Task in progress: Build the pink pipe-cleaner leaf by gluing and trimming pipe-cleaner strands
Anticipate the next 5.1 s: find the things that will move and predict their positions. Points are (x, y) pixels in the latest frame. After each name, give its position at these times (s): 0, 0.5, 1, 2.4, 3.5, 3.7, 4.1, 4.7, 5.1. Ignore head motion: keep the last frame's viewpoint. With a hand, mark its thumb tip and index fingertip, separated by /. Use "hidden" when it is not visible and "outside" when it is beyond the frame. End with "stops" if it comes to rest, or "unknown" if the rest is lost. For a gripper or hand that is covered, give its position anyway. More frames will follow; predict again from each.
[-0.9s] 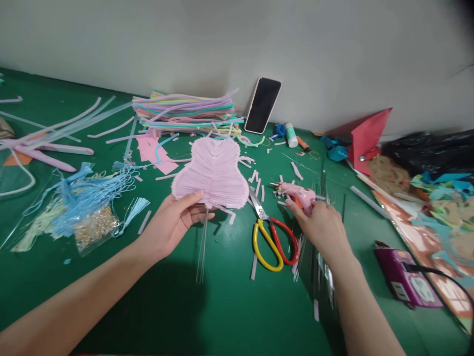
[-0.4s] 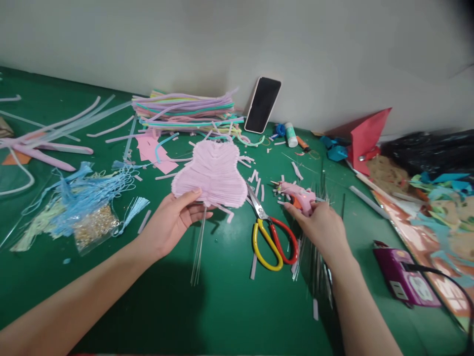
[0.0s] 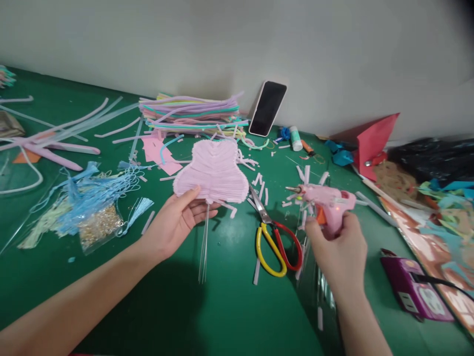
pink pipe-cleaner leaf with wire stems: (213, 174) (217, 175) (219, 179) (219, 180) (219, 182) (220, 183) (222, 185) (225, 189) (228, 201)
pink hot glue gun: (329, 201) (307, 228) (302, 231) (301, 233) (295, 202) stops
left hand: (200, 188)/(209, 190) (202, 189)/(213, 194) (207, 191)/(219, 194) (208, 192)/(218, 197) (209, 194)/(219, 198) (210, 197)/(217, 203) (214, 199)/(223, 202) (221, 206)/(228, 208) (215, 209)/(225, 209)
right hand: (305, 217)/(320, 216) (285, 233)/(305, 245) (287, 232)/(291, 254) (286, 231)/(291, 241) (293, 215)/(306, 212) (253, 235)/(253, 227) (259, 222)/(256, 224) (253, 218)/(250, 222) (265, 219)/(264, 219)

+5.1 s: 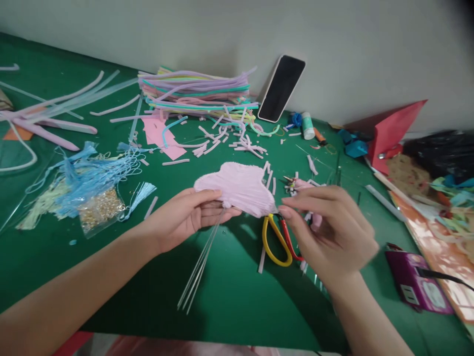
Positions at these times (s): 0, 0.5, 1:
right hand: (278, 208)/(280, 208) (266, 221)/(264, 227) (261, 220)/(257, 220)

